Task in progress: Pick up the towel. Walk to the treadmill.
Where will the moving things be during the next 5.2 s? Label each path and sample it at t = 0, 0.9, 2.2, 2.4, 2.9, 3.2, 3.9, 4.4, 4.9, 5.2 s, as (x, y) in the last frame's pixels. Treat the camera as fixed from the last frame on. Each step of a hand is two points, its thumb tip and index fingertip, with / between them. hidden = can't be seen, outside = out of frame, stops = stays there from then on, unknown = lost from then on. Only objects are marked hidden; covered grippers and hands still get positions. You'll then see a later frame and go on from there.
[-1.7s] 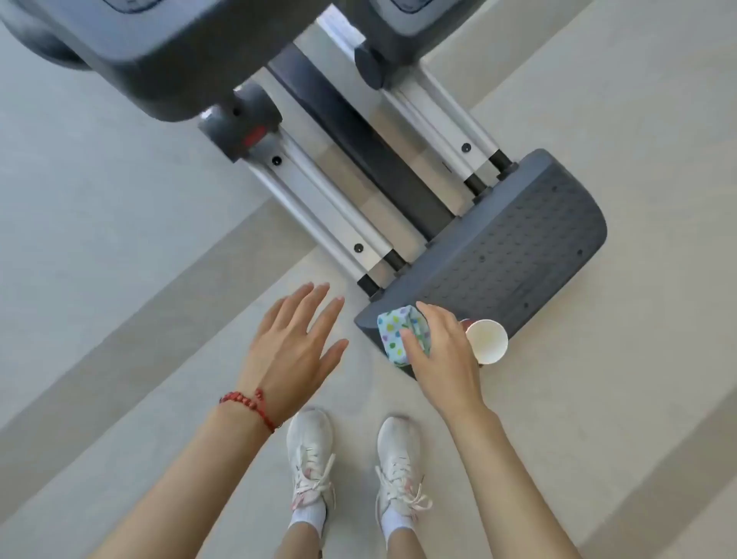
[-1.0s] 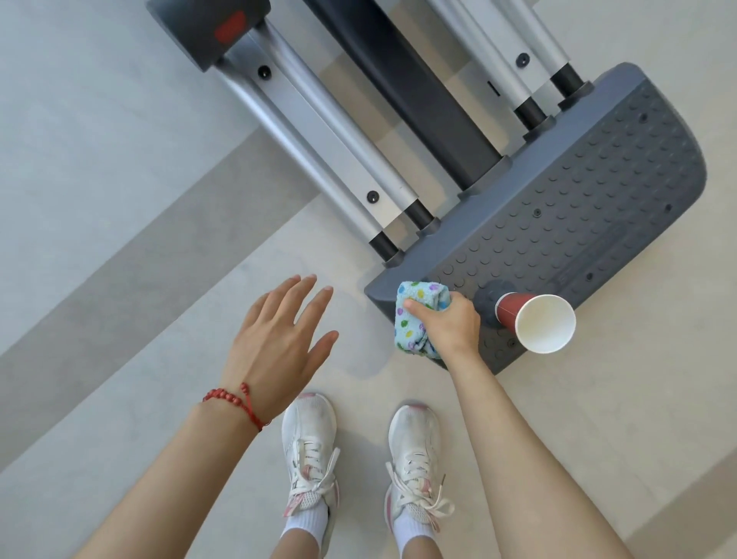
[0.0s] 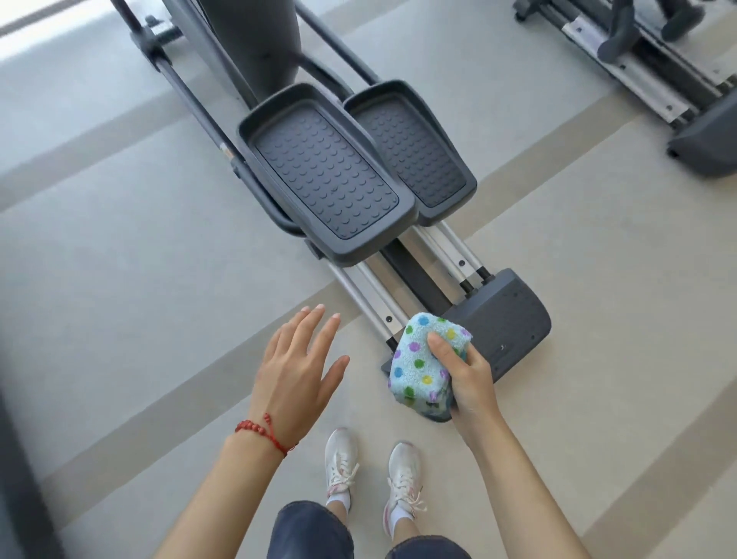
folded polka-dot towel: (425, 362) outside hidden hidden hidden hidden hidden hidden hidden hidden
left hand: (344, 341)/(330, 319) outside unknown
right hand: (425, 339)/(425, 332) outside/(294, 542) unknown

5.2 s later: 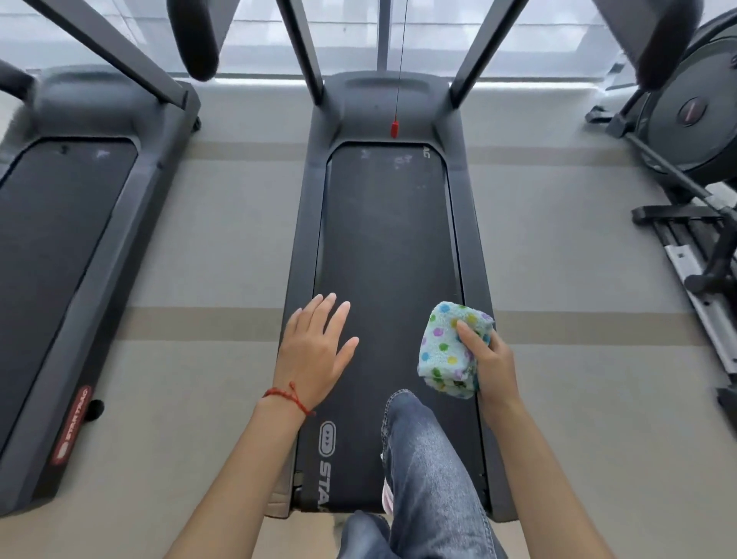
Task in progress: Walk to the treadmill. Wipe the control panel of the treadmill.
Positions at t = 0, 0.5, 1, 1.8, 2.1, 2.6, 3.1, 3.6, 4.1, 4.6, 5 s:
folded polka-dot towel: (454, 349) (492, 171) outside outside outside outside outside outside outside outside outside
left hand: (351, 332)/(340, 306) (392, 121)/(371, 126) outside outside outside outside outside outside outside outside outside
right hand: (454, 325)/(452, 320) (494, 143)/(488, 149) outside outside outside outside outside outside outside outside outside

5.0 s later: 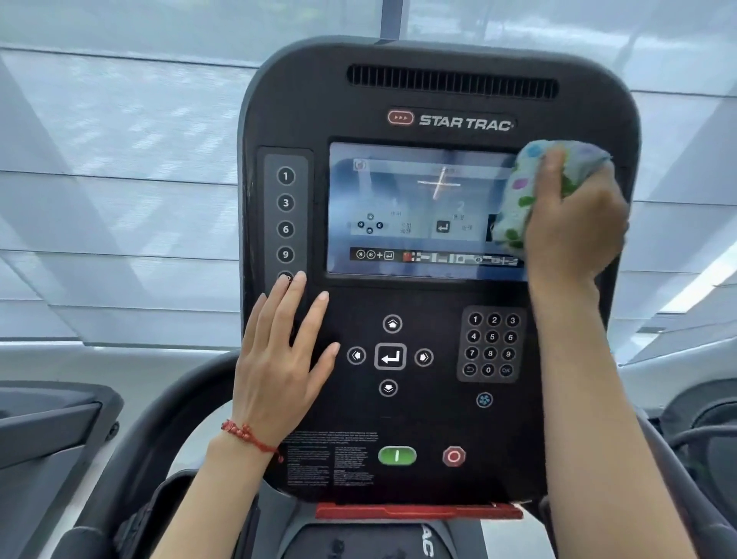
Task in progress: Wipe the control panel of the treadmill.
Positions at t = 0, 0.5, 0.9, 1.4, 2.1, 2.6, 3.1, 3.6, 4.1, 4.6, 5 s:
folded polka-dot towel: (544, 190) (350, 180) (419, 192) (523, 237) (389, 254) (539, 264) (325, 239) (278, 192) (334, 321) (364, 335) (437, 373)
left hand: (331, 328)/(320, 287) (332, 330)/(319, 289) (329, 331)/(318, 290) (330, 332)/(319, 290) (323, 342)/(310, 298) (324, 342)/(308, 299) (297, 347)/(283, 307) (282, 370)/(273, 328) (278, 374)/(269, 332) (281, 368)/(277, 325) (281, 372)/(277, 327)
right hand: (558, 142)/(570, 169) (339, 135)/(371, 164) (413, 149)/(438, 178) (544, 192)/(554, 217) (379, 217)/(407, 244) (555, 227)/(565, 250) (317, 196)/(345, 220) (263, 155)/(306, 176) (328, 287)/(360, 292) (356, 303)/(386, 314) (440, 342)/(456, 363)

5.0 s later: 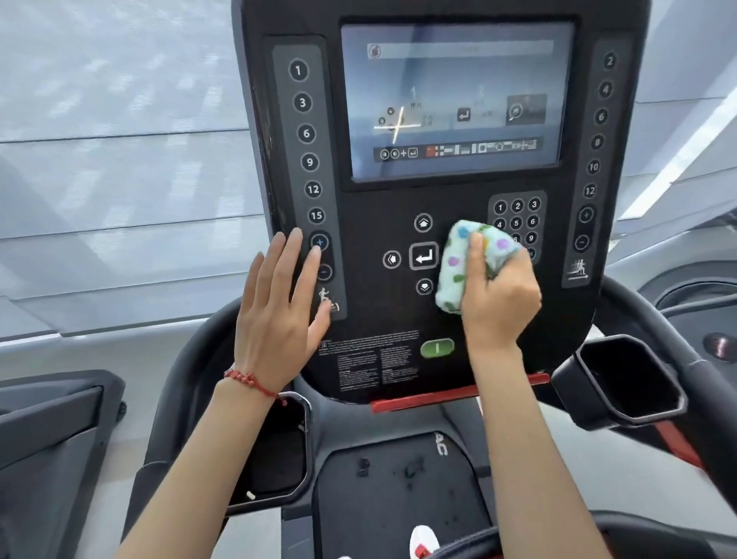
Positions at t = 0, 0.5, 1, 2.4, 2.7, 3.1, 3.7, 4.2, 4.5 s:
folded polka-dot towel: (471, 264) (367, 320) (474, 315) (599, 196) (506, 235) (597, 257) (615, 89) (604, 142) (582, 272)
left hand: (320, 288)/(310, 243) (340, 328)/(332, 286) (335, 331)/(333, 291) (386, 264)/(390, 224) (389, 262)/(393, 223) stops
right hand: (474, 231)/(486, 253) (362, 292)/(387, 288) (480, 284)/(488, 301) (629, 154)/(632, 183) (507, 199)/(513, 209) (612, 222)/(614, 246) (639, 30)/(636, 64) (619, 103)/(616, 131) (592, 245)/(590, 254)

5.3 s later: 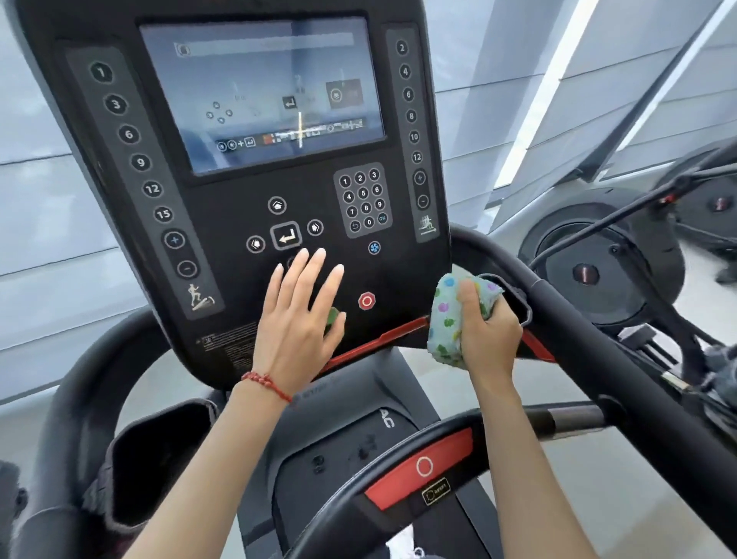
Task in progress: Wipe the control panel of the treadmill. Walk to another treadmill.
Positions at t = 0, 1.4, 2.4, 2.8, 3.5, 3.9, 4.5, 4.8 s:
folded polka-dot towel: (459, 317) outside hidden hidden hidden hidden hidden hidden
left hand: (335, 302)/(332, 264) outside unknown
right hand: (467, 279)/(463, 293) outside unknown

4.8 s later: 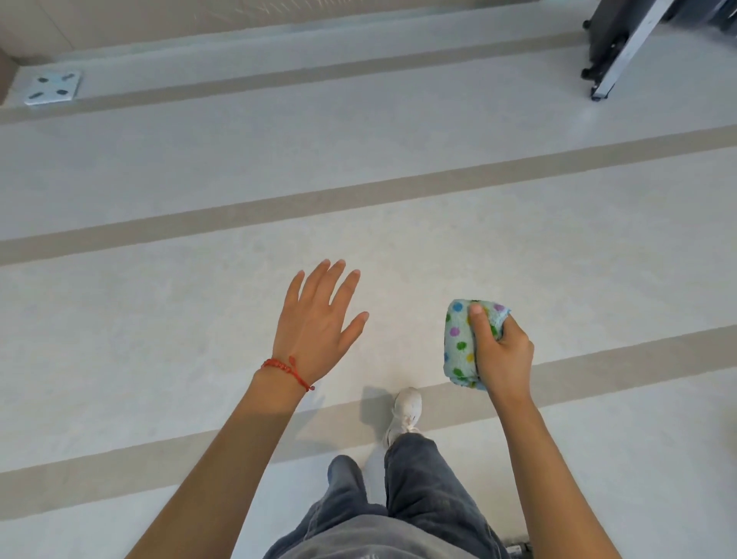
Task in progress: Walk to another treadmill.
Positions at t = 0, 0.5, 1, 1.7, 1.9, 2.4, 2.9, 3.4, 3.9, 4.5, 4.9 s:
folded polka-dot towel: (471, 342) (577, 259) (695, 211) outside outside outside outside outside outside outside outside
left hand: (364, 303)/(348, 277) (502, 198)/(492, 183) (637, 139)/(636, 132) outside outside outside outside outside outside outside outside
right hand: (479, 303)/(479, 331) (593, 227)/(582, 252) (730, 188)/(703, 218) outside outside outside outside outside outside outside outside

